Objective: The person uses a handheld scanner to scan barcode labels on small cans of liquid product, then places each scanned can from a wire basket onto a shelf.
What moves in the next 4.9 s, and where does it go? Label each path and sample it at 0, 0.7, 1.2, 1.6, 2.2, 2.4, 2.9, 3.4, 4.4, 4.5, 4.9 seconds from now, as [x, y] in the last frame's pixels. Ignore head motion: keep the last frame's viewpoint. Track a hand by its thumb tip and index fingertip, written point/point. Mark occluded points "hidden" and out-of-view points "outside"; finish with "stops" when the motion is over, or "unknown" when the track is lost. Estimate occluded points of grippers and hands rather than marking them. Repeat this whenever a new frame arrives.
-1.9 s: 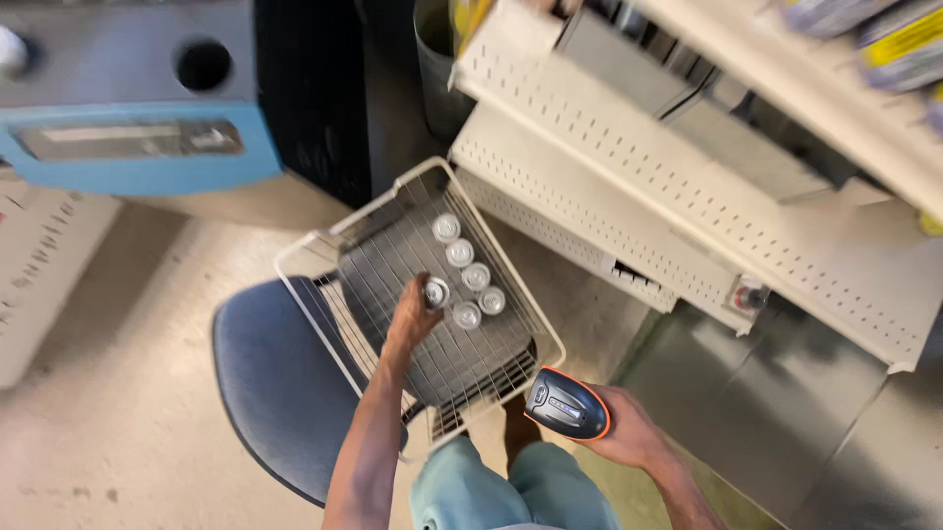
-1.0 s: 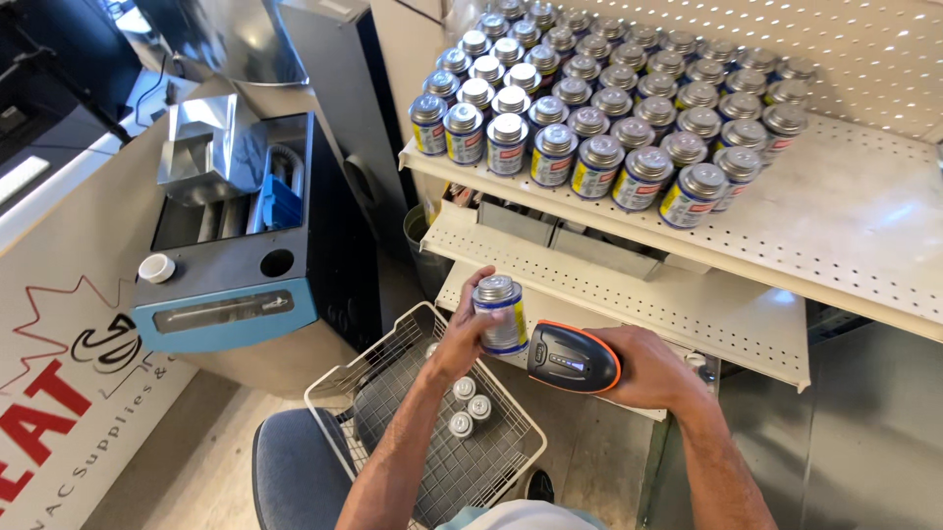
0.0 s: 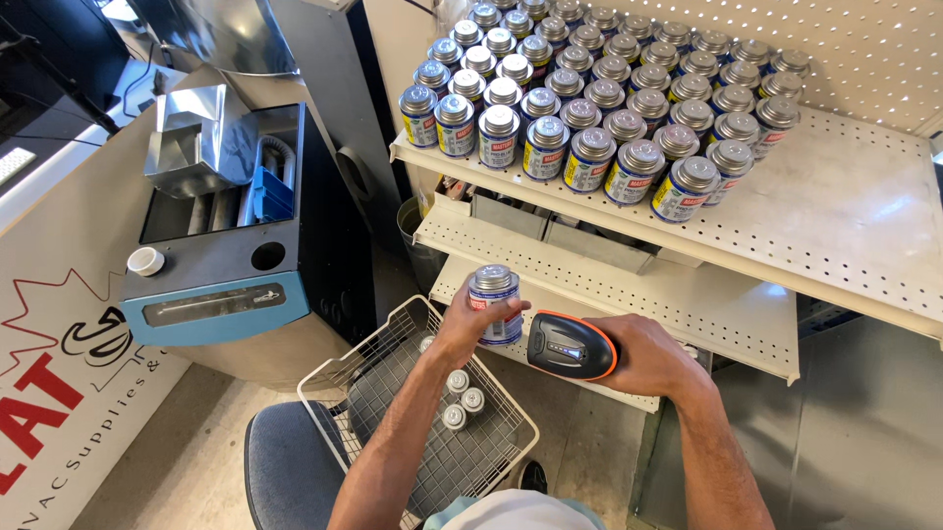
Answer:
black and orange barcode scanner: [572, 346] [561, 341] [642, 345] [753, 331] [766, 343] [760, 343] [754, 343] [598, 344] [535, 441] [535, 442] [527, 402]
small silver-capped can: [495, 303] [505, 302] [595, 282] [772, 217] [775, 170] [770, 165] [775, 149] stops
small silver-capped can: [454, 417] [454, 417] [454, 417] [454, 417] [454, 417] [454, 417] [454, 417] [454, 417] [462, 417] [458, 418] [443, 376]
left hand: [521, 309]/[505, 279] [509, 281]/[504, 277] [626, 303]/[598, 254] [795, 244]/[770, 181] [780, 179]/[777, 149] [769, 166]/[782, 137] [789, 177]/[804, 119] [509, 215]/[531, 183] [457, 431]/[453, 401] [453, 427]/[451, 404] [448, 388]/[427, 362]
right hand: [579, 379]/[570, 346] [586, 373]/[574, 350] [640, 376]/[637, 334] [719, 347]/[739, 328] [743, 358]/[762, 358] [737, 360]/[759, 360] [730, 359]/[746, 351] [594, 366]/[590, 335] [531, 455]/[534, 442] [535, 455]/[536, 443] [531, 432]/[527, 403]

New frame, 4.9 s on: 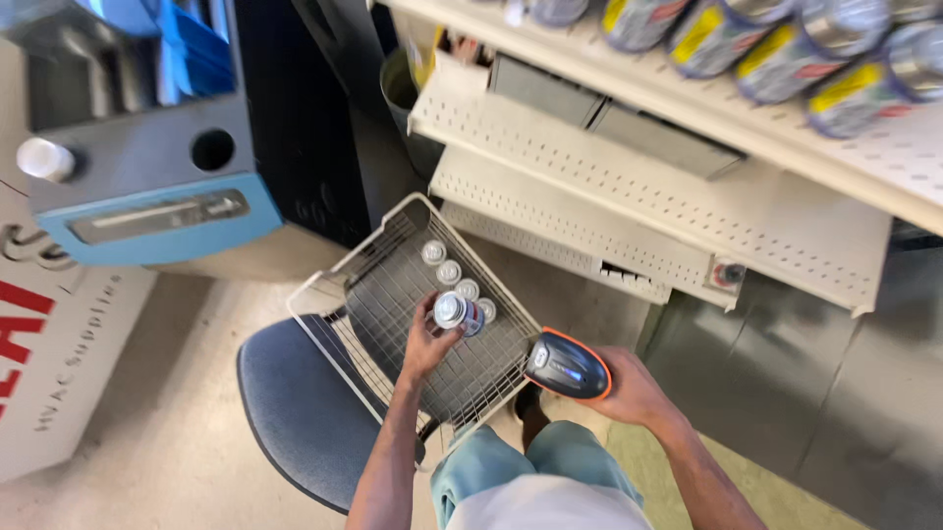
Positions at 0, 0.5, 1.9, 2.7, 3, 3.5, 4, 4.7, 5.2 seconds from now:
black and orange barcode scanner: [567, 365] [667, 348] [884, 386] [926, 377] [916, 371] [869, 353] [642, 326] [532, 361] [536, 375]
small silver-capped can: [457, 312] [585, 287] outside outside outside outside stops
left hand: [465, 330]/[437, 294] [567, 258]/[567, 211] outside outside outside outside [553, 181]/[560, 153] [417, 275]/[430, 258] [417, 274]/[436, 240]
right hand: [572, 403]/[567, 366] [702, 393]/[674, 333] [846, 414]/[872, 357] [905, 401]/[904, 376] [891, 397]/[896, 376] [839, 381]/[852, 340] [645, 368]/[642, 331] [533, 381]/[531, 353] [529, 392]/[533, 373]

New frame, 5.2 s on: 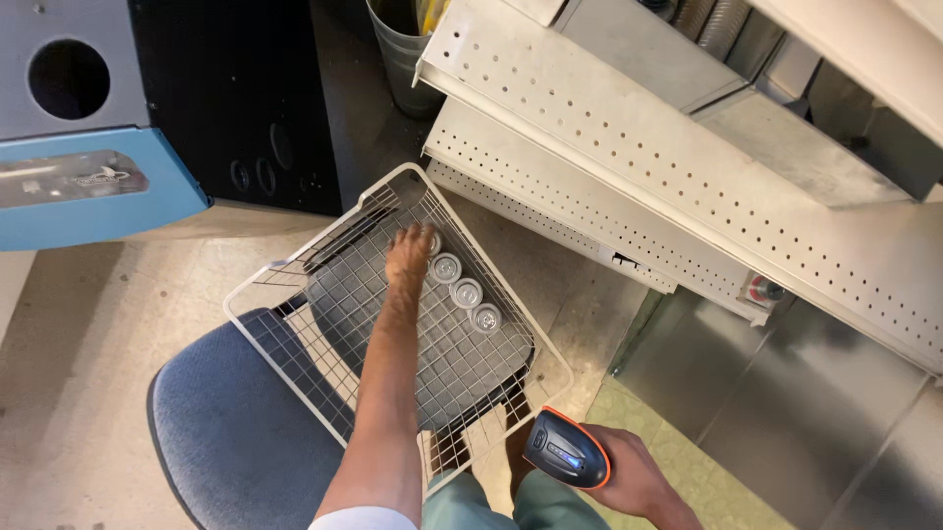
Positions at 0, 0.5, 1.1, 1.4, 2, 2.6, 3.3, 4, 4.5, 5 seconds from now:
black and orange barcode scanner: [567, 449] [575, 460] outside outside outside outside outside outside outside outside
small silver-capped can: [427, 240] [412, 288] outside outside [903, 496] outside outside outside outside outside
left hand: [404, 266]/[430, 221] [417, 306]/[389, 260] outside/[850, 396] outside outside outside outside outside outside [645, 306]/[671, 259]
right hand: [558, 475]/[561, 442] [570, 503]/[573, 450] outside outside outside outside outside outside outside outside

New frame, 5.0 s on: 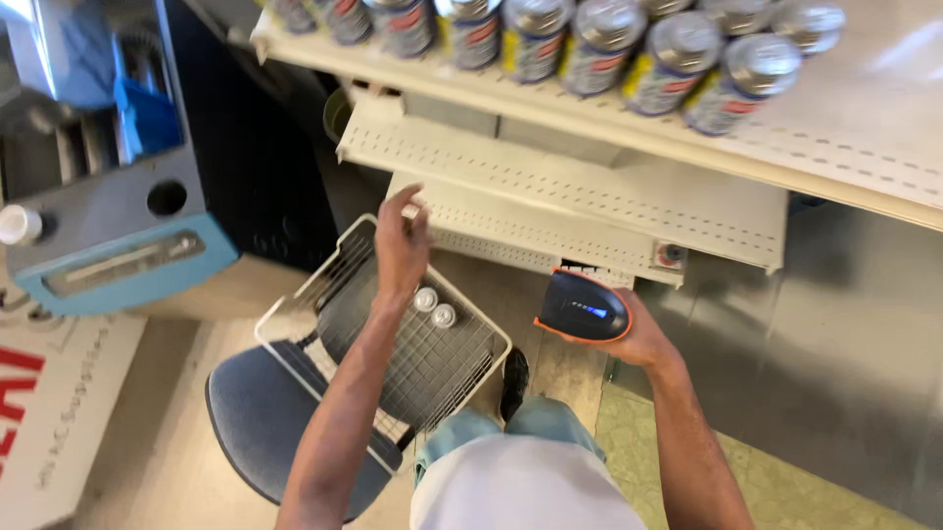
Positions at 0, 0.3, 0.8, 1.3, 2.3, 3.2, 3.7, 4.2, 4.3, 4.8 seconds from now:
black and orange barcode scanner: [584, 306] [499, 338] [518, 378] [511, 351] [534, 324] [540, 322] [586, 314] [688, 286] [725, 279] [834, 262]
small silver-capped can: [443, 315] [443, 315] [445, 316] [438, 316] [444, 280] [467, 272] [514, 261] [609, 223] [664, 206] [886, 141]
left hand: [422, 215]/[419, 189] [419, 329]/[417, 297] [436, 339]/[446, 312] [440, 338]/[426, 302] [471, 298]/[450, 245] [481, 271]/[471, 225] [543, 259]/[519, 212] [646, 237]/[617, 179] [708, 221]/[678, 163] outside/[896, 94]
right hand: [568, 342]/[561, 308] [485, 373]/[470, 334] [512, 390]/[507, 380] [520, 384]/[510, 351] [540, 359]/[520, 321] [559, 366]/[542, 315] [618, 355]/[608, 327] [677, 328]/[683, 278] [703, 312]/[719, 266] [791, 283]/[808, 266]

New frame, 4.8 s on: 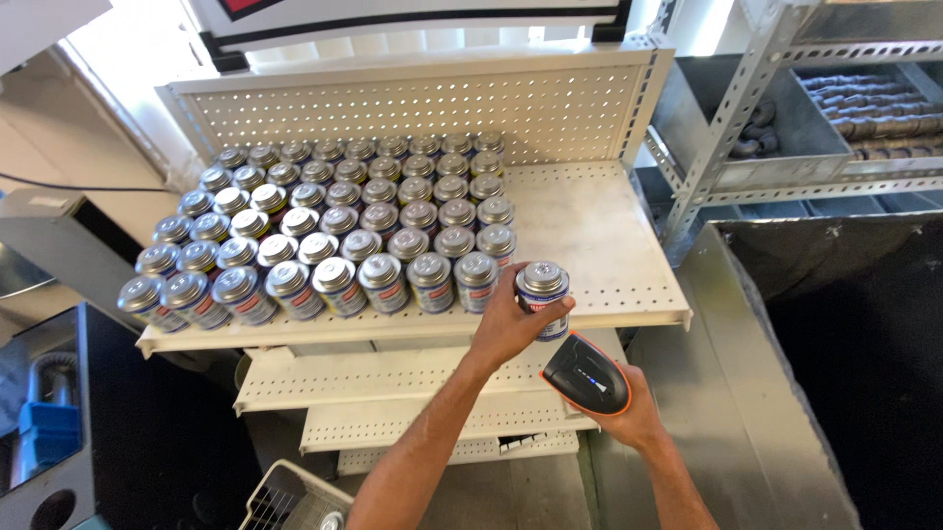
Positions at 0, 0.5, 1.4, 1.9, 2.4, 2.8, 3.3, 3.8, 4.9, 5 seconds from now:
black and orange barcode scanner: [586, 375] [586, 332] hidden hidden [573, 333] [535, 342] [454, 433] outside outside outside
small silver-capped can: [544, 297] [553, 213] [531, 170] [525, 159] stops
left hand: [568, 301]/[539, 271] [579, 222]/[537, 187] [538, 176]/[526, 144] [530, 168]/[522, 140] [514, 163]/[522, 125] [512, 174]/[505, 139] [441, 275]/[437, 254] [340, 527]/[340, 516] outside outside
right hand: [568, 400]/[575, 384] [564, 354]/[573, 336] unknown

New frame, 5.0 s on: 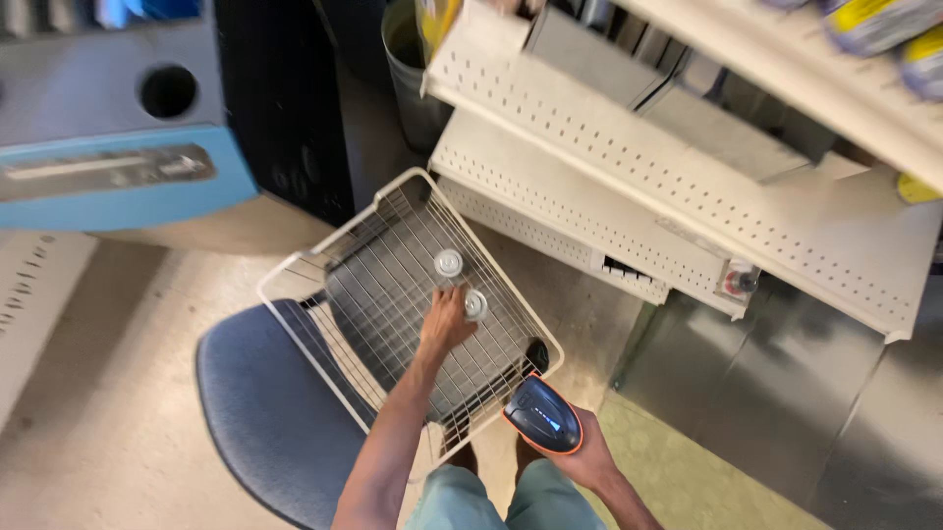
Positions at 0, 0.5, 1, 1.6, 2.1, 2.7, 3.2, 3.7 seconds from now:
black and orange barcode scanner: [542, 414] [583, 408] [679, 439] [708, 412] [694, 385] [669, 354] [690, 366] [732, 345]
small silver-capped can: [473, 305] [508, 331] [633, 344] [656, 309] [669, 317] [677, 310] [675, 309] [716, 296]
left hand: [470, 322]/[468, 280] [519, 324]/[489, 275] [605, 328]/[598, 210] [668, 289]/[618, 191] [698, 298]/[599, 201] [674, 273]/[632, 195] [678, 278]/[624, 190] [719, 273]/[668, 189]
right hand: [522, 439]/[530, 410] [552, 448]/[559, 383] [642, 491]/[644, 418] [670, 457]/[681, 378] [668, 430]/[667, 370] [671, 396]/[661, 341] [718, 411]/[726, 388] [715, 390]/[731, 325]

